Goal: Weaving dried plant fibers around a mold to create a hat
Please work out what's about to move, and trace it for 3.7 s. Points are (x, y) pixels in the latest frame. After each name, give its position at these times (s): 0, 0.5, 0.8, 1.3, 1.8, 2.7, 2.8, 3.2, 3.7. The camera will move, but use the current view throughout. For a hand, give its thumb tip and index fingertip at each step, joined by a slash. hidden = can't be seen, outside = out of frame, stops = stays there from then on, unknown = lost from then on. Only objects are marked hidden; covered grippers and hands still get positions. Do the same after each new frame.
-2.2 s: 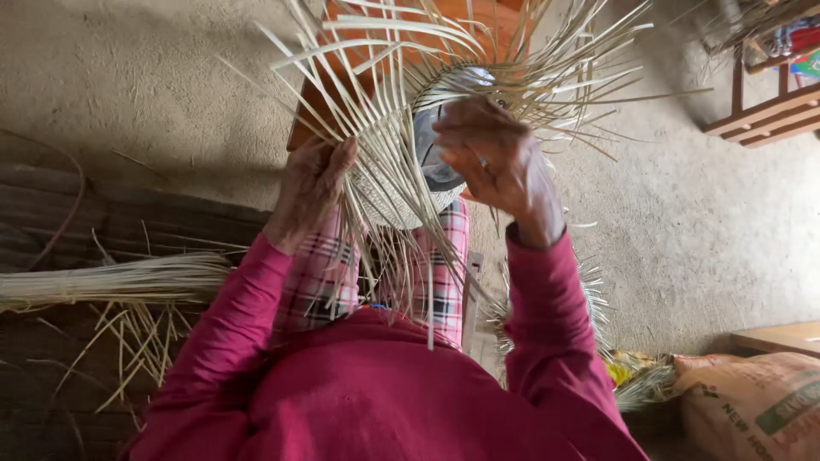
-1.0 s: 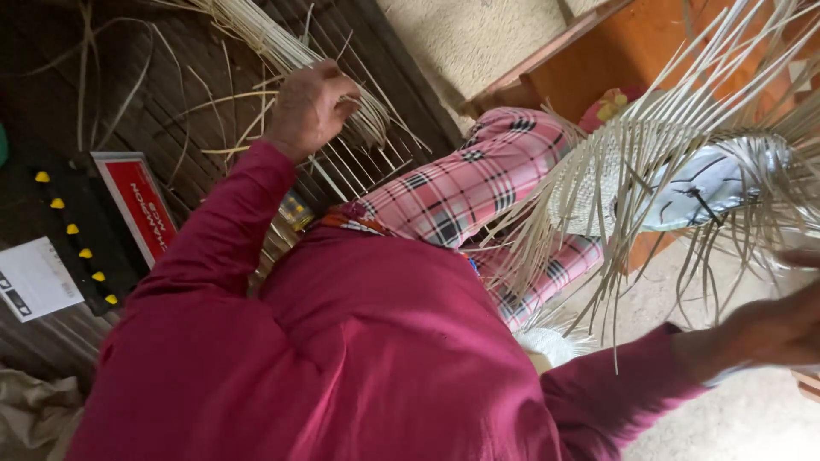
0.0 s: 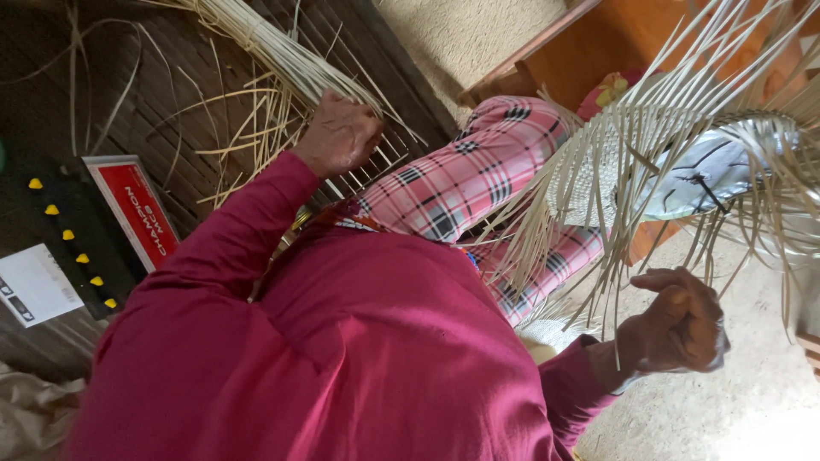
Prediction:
partly woven straw hat on mold: (641, 164) (641, 164) (641, 164) (641, 164) (641, 164) (641, 164) (641, 164) (641, 164) (618, 193)
single dried fiber strand: hidden (417, 185) (482, 204) (663, 316) (681, 228) (709, 86) (702, 85) (645, 139) (652, 141)
left hand: (370, 125)/(361, 140) (501, 274)/(504, 288) (569, 296)/(586, 292) (613, 305)/(638, 299) (606, 86)/(595, 94) (583, 71)/(582, 85) (595, 78)/(591, 90) (604, 124)/(590, 124) (614, 141)/(610, 144)
right hand: (692, 290)/(682, 273) (580, 306)/(583, 288) (600, 294)/(604, 289) (699, 351)/(686, 353) unknown

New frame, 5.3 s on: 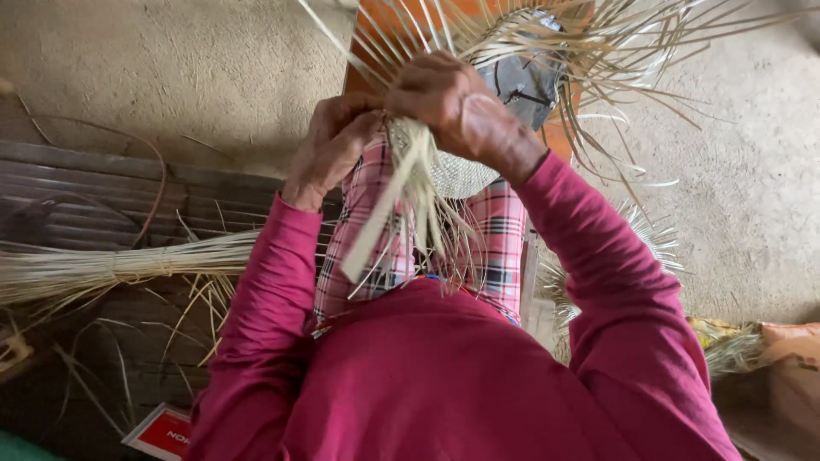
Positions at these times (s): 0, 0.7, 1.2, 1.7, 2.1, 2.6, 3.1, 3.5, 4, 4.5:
partly woven straw hat on mold: (468, 122) (496, 97) (502, 98) (506, 115) (490, 115) stops
left hand: (385, 130)/(386, 135) (393, 109)/(397, 114) (388, 120)/(386, 112) (392, 100)/(382, 119) (368, 107)/(392, 88) (397, 96)/(392, 107) (407, 92)/(414, 94) (403, 92)/(420, 82) (403, 91)/(419, 72) (422, 84)/(427, 75)
right hand: (391, 109)/(400, 115) (405, 106)/(400, 106) (399, 101)/(400, 104) (402, 92)/(413, 83) (403, 76)/(408, 89) (422, 81)/(415, 90) (417, 95)/(422, 101) (425, 80)/(429, 51) (421, 78)/(425, 67) (426, 70)/(442, 63)

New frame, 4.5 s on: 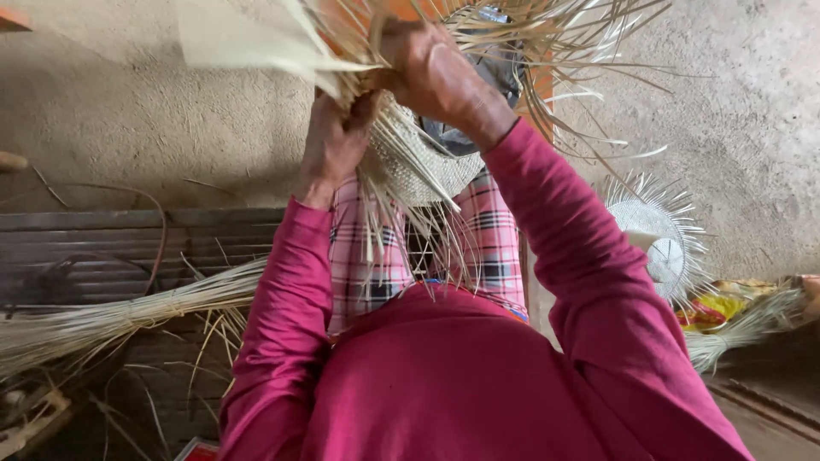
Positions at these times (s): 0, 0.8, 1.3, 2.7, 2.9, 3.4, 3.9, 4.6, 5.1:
left hand: (377, 93)/(380, 84) (383, 79)/(380, 72) (382, 74)/(386, 75) (387, 75)/(380, 91) (387, 70)/(383, 78) (400, 78)/(397, 66) (391, 66)/(394, 75) (400, 64)/(388, 81) (395, 55)/(364, 60)
right hand: (378, 79)/(392, 69) (385, 75)/(395, 61) (383, 62)/(390, 51) (404, 64)/(402, 76) (392, 44)/(396, 48) (390, 39)/(391, 36) (407, 65)/(412, 68) (415, 58)/(414, 56) (399, 77)/(421, 104)

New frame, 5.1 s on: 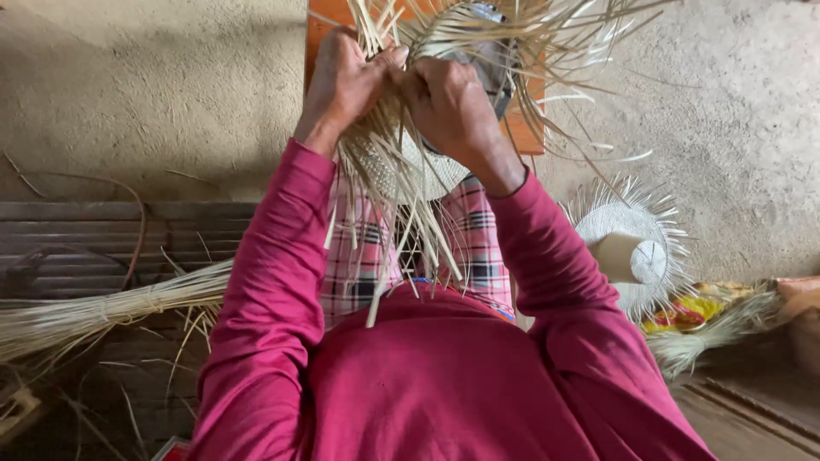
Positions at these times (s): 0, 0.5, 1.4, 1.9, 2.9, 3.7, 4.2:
partly woven straw hat on mold: (413, 115) (415, 111) (429, 111) (431, 111) (432, 83) (405, 103) (400, 102)
left hand: (397, 51)/(364, 54) (404, 54)/(385, 46) (398, 49)/(401, 22) (399, 52)/(394, 56) (394, 35)/(371, 54) (242, 49)/(267, 74) (264, 281)/(271, 298)
right hand: (402, 72)/(423, 101) (407, 82)/(411, 89) (482, 248)/(476, 246) (489, 256)/(484, 252) (306, 324)/(298, 308) (346, 187)/(362, 115) (339, 185)/(354, 108)

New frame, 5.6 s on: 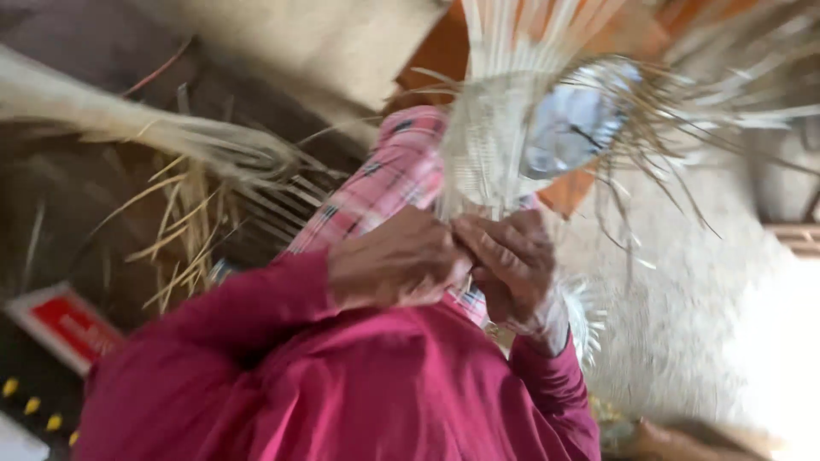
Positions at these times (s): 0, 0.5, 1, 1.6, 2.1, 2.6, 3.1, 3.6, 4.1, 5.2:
partly woven straw hat on mold: (528, 134) (528, 134) (528, 134) (528, 134) (528, 134) (528, 134) (528, 134) (532, 146) (538, 147) (546, 146)
single dried fiber strand: (346, 215) (615, 240) (777, 336) (735, 260) (685, 258) (707, 237) (532, 90) (629, 97) (642, 100) hidden
left hand: (455, 262)/(443, 265) (403, 197)/(398, 202) (273, 72)/(272, 86) (609, 249)/(640, 215) (494, 179)/(491, 178) (416, 104)/(413, 112) (427, 98)/(423, 105) (482, 100)/(490, 93) (484, 104)/(486, 105) (484, 98)/(474, 108)
right hand: (472, 259)/(464, 220) (769, 403)/(738, 386) outside (605, 231)/(616, 225) outside unknown

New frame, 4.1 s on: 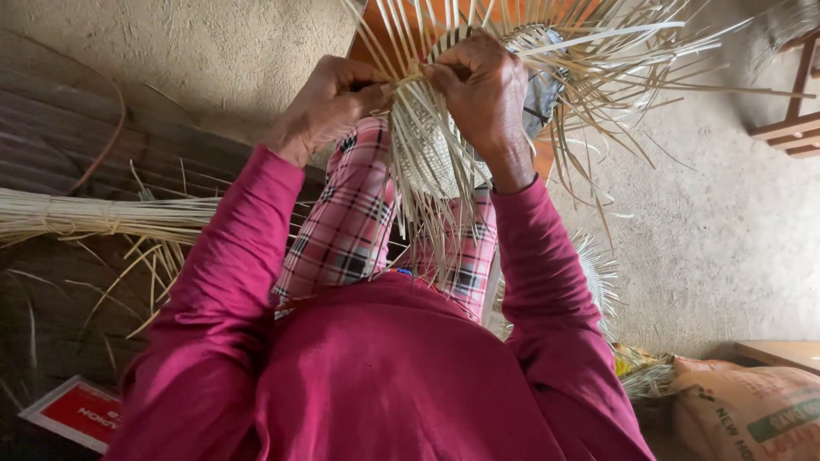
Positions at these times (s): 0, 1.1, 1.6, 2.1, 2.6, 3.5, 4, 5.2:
partly woven straw hat on mold: (459, 125) (470, 122) (471, 119) (481, 119) (497, 120) (495, 116) (484, 117) (488, 118)
left hand: (392, 98)/(394, 98) (393, 91)/(386, 104) (391, 97)/(393, 96) (402, 85)/(395, 78) (404, 95)/(407, 91) (417, 87)/(423, 78) (411, 80)/(408, 94) (429, 78)/(432, 67)
right hand: (429, 67)/(446, 76) (409, 71)/(406, 70) (398, 67)/(403, 70) (401, 80)/(417, 77) (404, 70)/(407, 67) (422, 50)/(423, 56) (426, 68)/(429, 81) (433, 50)/(437, 56)

